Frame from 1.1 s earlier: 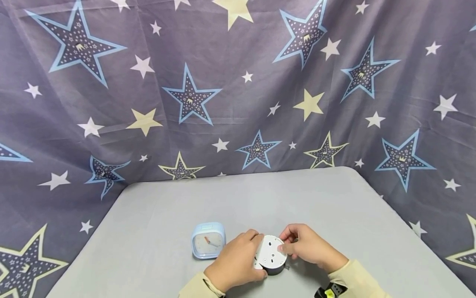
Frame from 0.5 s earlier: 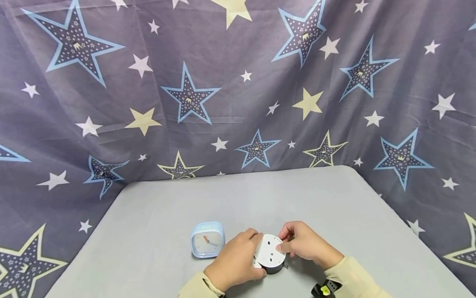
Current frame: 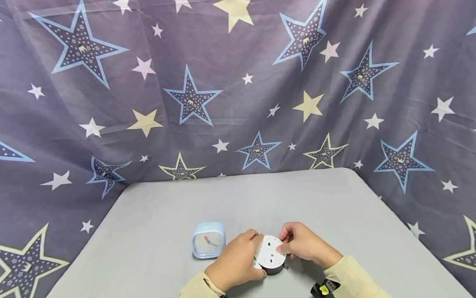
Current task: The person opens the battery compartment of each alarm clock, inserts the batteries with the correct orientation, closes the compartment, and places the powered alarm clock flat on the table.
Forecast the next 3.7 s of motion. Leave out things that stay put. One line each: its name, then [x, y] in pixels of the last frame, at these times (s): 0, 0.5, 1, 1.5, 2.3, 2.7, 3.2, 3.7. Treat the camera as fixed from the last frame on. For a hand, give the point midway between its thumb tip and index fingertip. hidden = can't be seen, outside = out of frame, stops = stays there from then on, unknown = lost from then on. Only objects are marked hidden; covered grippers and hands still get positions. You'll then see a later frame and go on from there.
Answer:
black twin-bell alarm clock: [271, 255] [270, 255] [269, 255] [274, 252] [274, 247] [273, 240] [270, 236] [270, 237]
left hand: [258, 253] [252, 254] [239, 255] [246, 255] [265, 233] [269, 218] stops
right hand: [273, 245] [272, 244] [274, 237] [274, 237] [282, 230] stops

